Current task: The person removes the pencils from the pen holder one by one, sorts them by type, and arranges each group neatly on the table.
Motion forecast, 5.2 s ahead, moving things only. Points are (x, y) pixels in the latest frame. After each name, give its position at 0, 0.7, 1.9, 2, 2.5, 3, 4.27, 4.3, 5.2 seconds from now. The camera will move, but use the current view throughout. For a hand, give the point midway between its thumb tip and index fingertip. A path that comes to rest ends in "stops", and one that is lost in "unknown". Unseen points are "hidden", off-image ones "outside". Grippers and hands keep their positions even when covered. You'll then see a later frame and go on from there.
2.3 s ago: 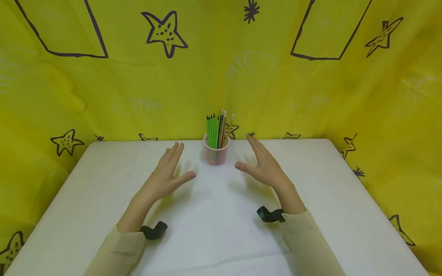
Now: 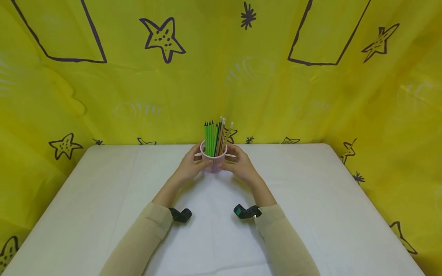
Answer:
pink pen holder cup: (213, 158) (213, 164) (209, 177) (209, 178) (209, 183) (207, 187) (207, 184) stops
yellow pencil with eraser: (227, 140) (225, 146) (222, 160) (223, 161) (223, 165) (221, 169) (222, 167) (222, 167) (233, 151)
red pencil with eraser: (221, 140) (220, 145) (217, 158) (217, 159) (217, 163) (215, 166) (217, 163) stops
left hand: (214, 150) (212, 158) (208, 172) (209, 173) (208, 178) stops
right hand: (227, 155) (227, 161) (223, 173) (224, 174) (224, 178) (223, 181) (229, 167) (229, 167) (242, 146)

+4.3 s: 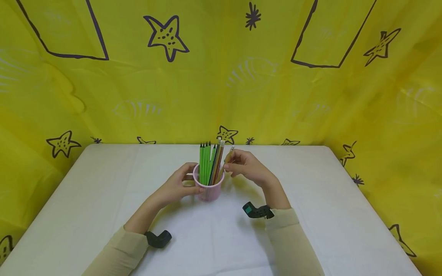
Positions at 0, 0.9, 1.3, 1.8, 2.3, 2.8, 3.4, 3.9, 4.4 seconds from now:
yellow pencil with eraser: (224, 167) (235, 152) (247, 147) (245, 155) (243, 162) (241, 168) (239, 173) (238, 177) (237, 180)
right hand: (230, 167) (244, 146) (258, 140) (252, 146) (248, 152) (245, 156) (241, 161) (239, 165) (240, 167)

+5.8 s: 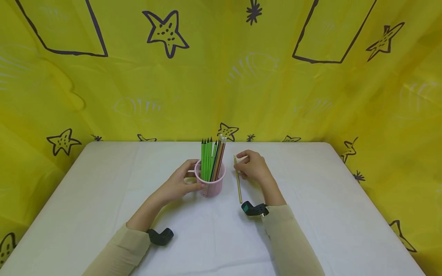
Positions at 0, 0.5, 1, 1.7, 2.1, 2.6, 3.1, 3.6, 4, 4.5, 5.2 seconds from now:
red pencil with eraser: (220, 160) (220, 160) (220, 160) (220, 160) (222, 161) (225, 159) (229, 155) (233, 151) (241, 149) (247, 150) (250, 157)
right hand: (240, 162) (233, 152) (229, 155) (227, 156) (230, 155) (232, 152) (236, 147) (243, 141) (252, 134) (257, 135) (255, 142)

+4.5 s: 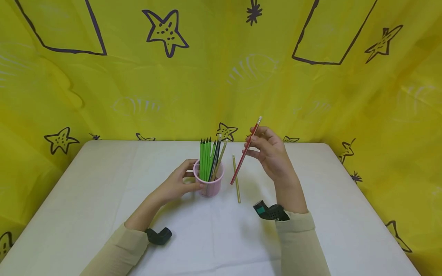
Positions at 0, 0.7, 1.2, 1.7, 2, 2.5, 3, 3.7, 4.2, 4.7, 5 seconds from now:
red pencil with eraser: (246, 150) (249, 157) (250, 163) (251, 166) (251, 169) (251, 171) (248, 175) (246, 178) stops
right hand: (256, 136) (254, 142) (255, 147) (254, 150) (254, 152) (253, 156) (251, 159) (248, 163) (247, 165) (247, 161) (241, 156)

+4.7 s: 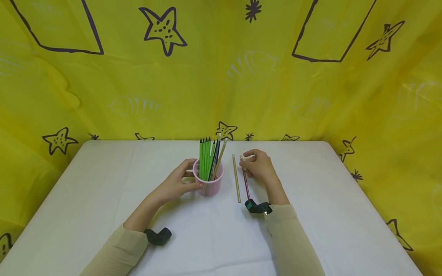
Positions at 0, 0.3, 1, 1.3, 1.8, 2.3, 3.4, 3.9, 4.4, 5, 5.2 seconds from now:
yellow pencil with eraser: (220, 159) (220, 159) (220, 159) (220, 159) (220, 158) (221, 158) (228, 152) (228, 151) (232, 148) (239, 141) (243, 145)
right hand: (247, 160) (240, 155) (228, 157) (225, 158) (223, 159) (226, 158) (233, 150) (234, 147) (238, 142) (247, 136) (249, 135)

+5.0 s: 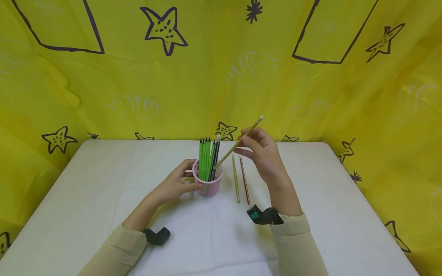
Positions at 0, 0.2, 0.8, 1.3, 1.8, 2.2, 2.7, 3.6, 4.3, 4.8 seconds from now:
yellow pencil with eraser: (239, 142) (243, 146) (246, 149) (252, 151) (255, 152) (257, 155) (257, 162) (257, 168) (253, 175) (251, 179)
right hand: (247, 136) (249, 135) (251, 135) (256, 136) (259, 139) (260, 142) (260, 149) (258, 159) (256, 164) (256, 165)

